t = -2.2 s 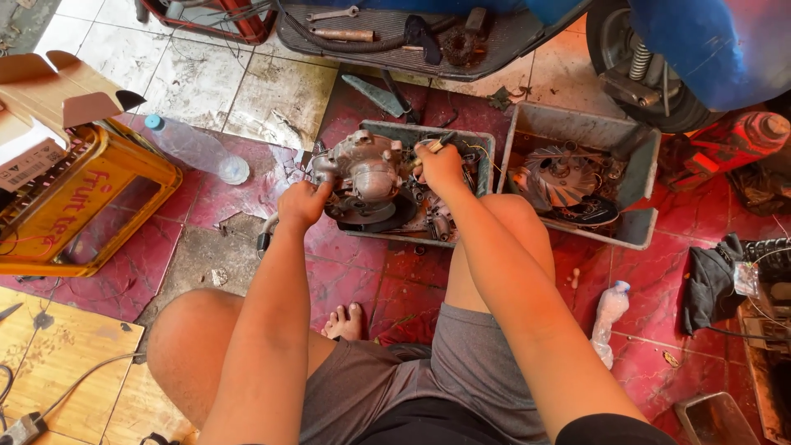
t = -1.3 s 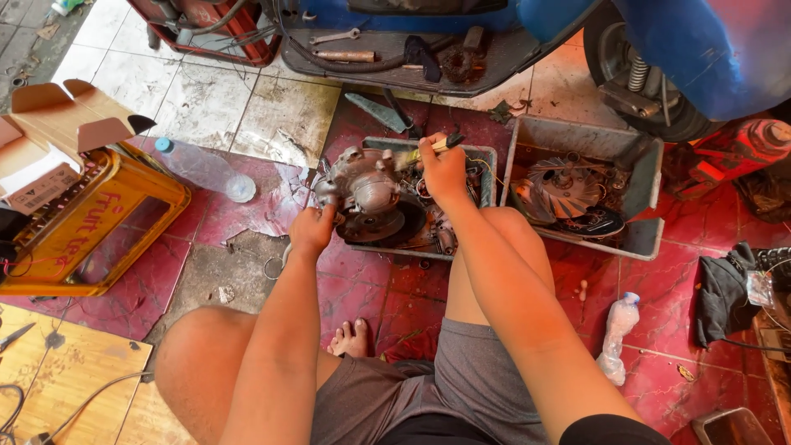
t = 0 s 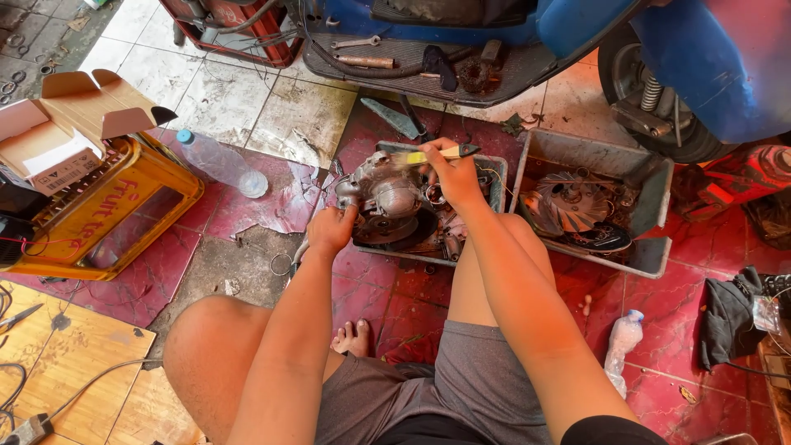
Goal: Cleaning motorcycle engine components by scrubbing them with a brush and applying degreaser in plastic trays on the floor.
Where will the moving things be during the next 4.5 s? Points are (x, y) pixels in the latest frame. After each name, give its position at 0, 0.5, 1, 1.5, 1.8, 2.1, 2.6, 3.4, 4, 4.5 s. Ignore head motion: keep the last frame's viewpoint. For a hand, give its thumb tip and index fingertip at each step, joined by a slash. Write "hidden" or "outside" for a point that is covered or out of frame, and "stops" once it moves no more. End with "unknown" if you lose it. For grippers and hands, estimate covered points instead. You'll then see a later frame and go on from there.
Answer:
yellow paintbrush with black-tipped handle: (435, 155) (406, 172) (394, 177) (381, 185) (378, 189) (384, 187) (424, 163) (403, 181) (391, 182) (430, 166)
right hand: (424, 152)/(419, 154) (398, 168)/(395, 172) (383, 177)/(390, 176) (377, 179)/(383, 188) (371, 183)/(372, 189) (378, 175)/(384, 188) (430, 146)/(423, 157) (394, 188)/(395, 178) (382, 175)/(384, 178) (429, 163)/(426, 164)

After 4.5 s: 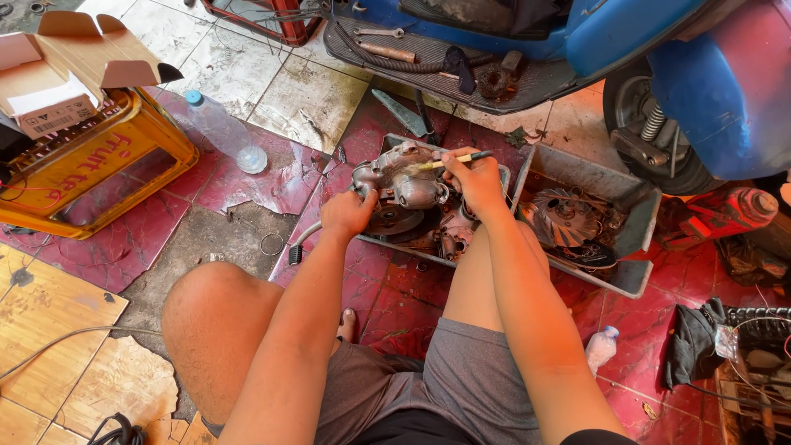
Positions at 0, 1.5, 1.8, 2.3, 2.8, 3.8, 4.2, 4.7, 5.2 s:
silver engine casing with kick-start lever: (402, 183) (398, 178) (391, 187) (388, 188) (385, 185) (386, 183) (384, 184) (387, 184) (397, 182)
yellow paintbrush with black-tipped handle: (450, 161) (472, 135) (401, 153) (371, 135) (358, 146) (397, 168) (388, 171) (399, 168) (431, 155)
left hand: (372, 192)/(359, 213) (370, 191)/(357, 213) (384, 201)/(364, 216) (387, 203)/(365, 213) stops
right hand: (449, 157)/(447, 158) (468, 131)/(463, 135) (389, 155)/(390, 156) (361, 144)/(380, 159) (349, 154)/(362, 156) (384, 177)/(386, 179) (377, 175)/(385, 183) (390, 175)/(396, 180) (428, 151)/(425, 158)

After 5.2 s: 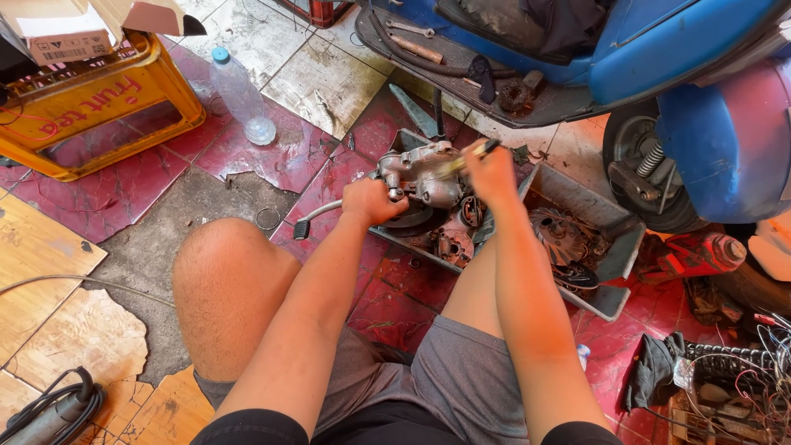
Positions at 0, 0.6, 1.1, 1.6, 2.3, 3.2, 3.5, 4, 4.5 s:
yellow paintbrush with black-tipped handle: (466, 158) (472, 153) (442, 158) (432, 162) (457, 162) (491, 146) (496, 148) (493, 154) (438, 176)
right hand: (464, 154)/(458, 160) (470, 145)/(464, 149) (436, 159)/(434, 158) (430, 159)/(430, 164) (460, 155)/(453, 159) (494, 141)/(485, 143) (496, 146)/(489, 145) (494, 150)/(484, 149) (436, 173)/(432, 175)

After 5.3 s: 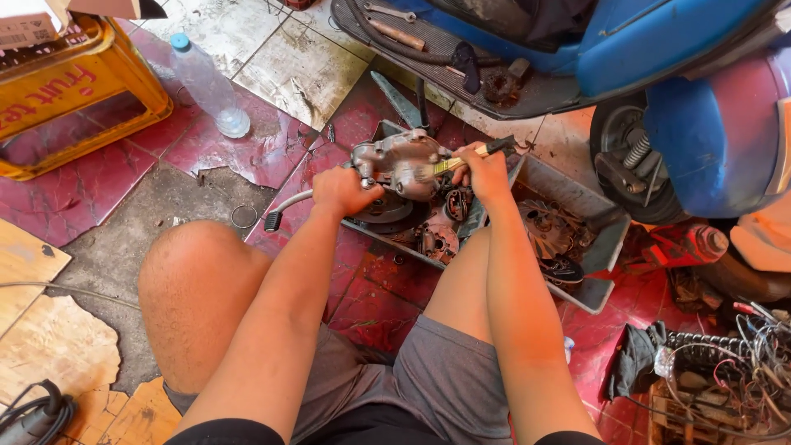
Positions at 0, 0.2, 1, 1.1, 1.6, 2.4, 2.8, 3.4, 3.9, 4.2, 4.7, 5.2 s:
silver engine casing with kick-start lever: (399, 171) (397, 168) (391, 161) (391, 163) (391, 163) (410, 167) (420, 164) stops
yellow paintbrush with black-tipped handle: (462, 158) (474, 154) (464, 153) (475, 153) (470, 153) (465, 157) (477, 173) (478, 170) (473, 157) (476, 161) (457, 148) (460, 155)
left hand: (379, 189)/(353, 194) (375, 188)/(349, 193) (371, 189)/(346, 196) (369, 188)/(345, 196) (372, 189)/(346, 196) (391, 187)/(365, 192) (403, 181)/(375, 179) (412, 172)/(378, 167) stops
right hand: (466, 148)/(457, 153) (475, 148)/(467, 153) (473, 142)/(463, 144) (475, 145)/(467, 149) (472, 143)/(463, 151) (458, 151)/(451, 155) (477, 167)/(470, 177) (476, 165)/(469, 167) (477, 154)/(470, 160) (481, 148)/(471, 155) (446, 140)/(449, 152) (459, 146)/(452, 152)

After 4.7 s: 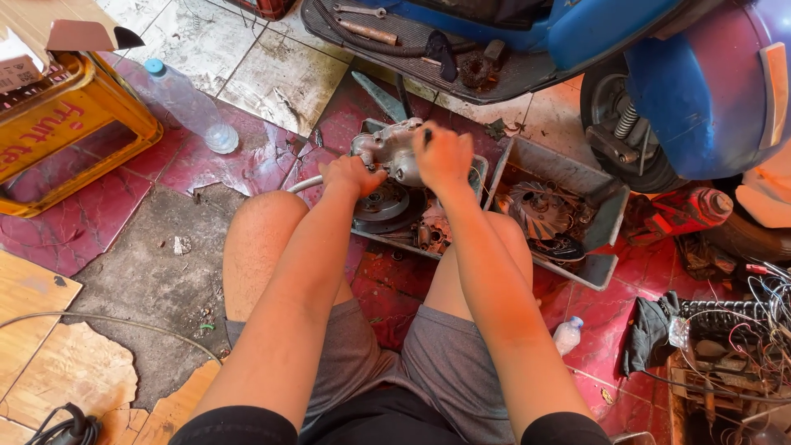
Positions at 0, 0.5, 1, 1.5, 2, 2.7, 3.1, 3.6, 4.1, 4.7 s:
yellow paintbrush with black-tipped handle: (426, 140) (427, 147) (433, 142) (439, 138) (439, 139) (474, 135) (468, 148) (463, 146) stops
right hand: (414, 133)/(420, 145) (425, 138)/(420, 145) (430, 130)/(430, 141) (440, 129)/(435, 136) (443, 129)/(435, 142) (476, 127)/(465, 131) (460, 136)/(453, 143) (460, 135)/(451, 139) (461, 137)/(453, 142) (463, 141)/(457, 149)

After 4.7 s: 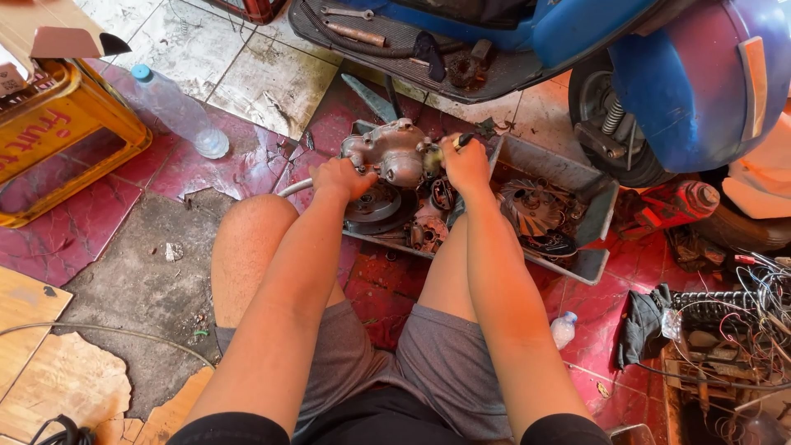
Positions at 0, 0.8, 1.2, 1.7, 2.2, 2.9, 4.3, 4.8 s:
silver engine casing with kick-start lever: (386, 158) (386, 159) (376, 162) (342, 170) (340, 175) (356, 167) (341, 182) (363, 183)
yellow paintbrush with black-tipped handle: (450, 148) (445, 147) (468, 133) (392, 160) (400, 149) (411, 133) (390, 136) (404, 140)
left hand: (380, 175)/(347, 175) (381, 175)/(347, 175) (368, 177)/(336, 180) (327, 196)/(306, 204) (326, 195)/(305, 205) (345, 193)/(343, 202) (338, 136)/(323, 155) (359, 137)/(343, 156)
right hand: (452, 140)/(447, 148) (439, 139)/(436, 148) (485, 116)/(472, 120) (392, 174)/(394, 161) (386, 191)/(383, 160) (401, 173)/(399, 161) (378, 167)/(383, 167) (394, 179)/(395, 168)

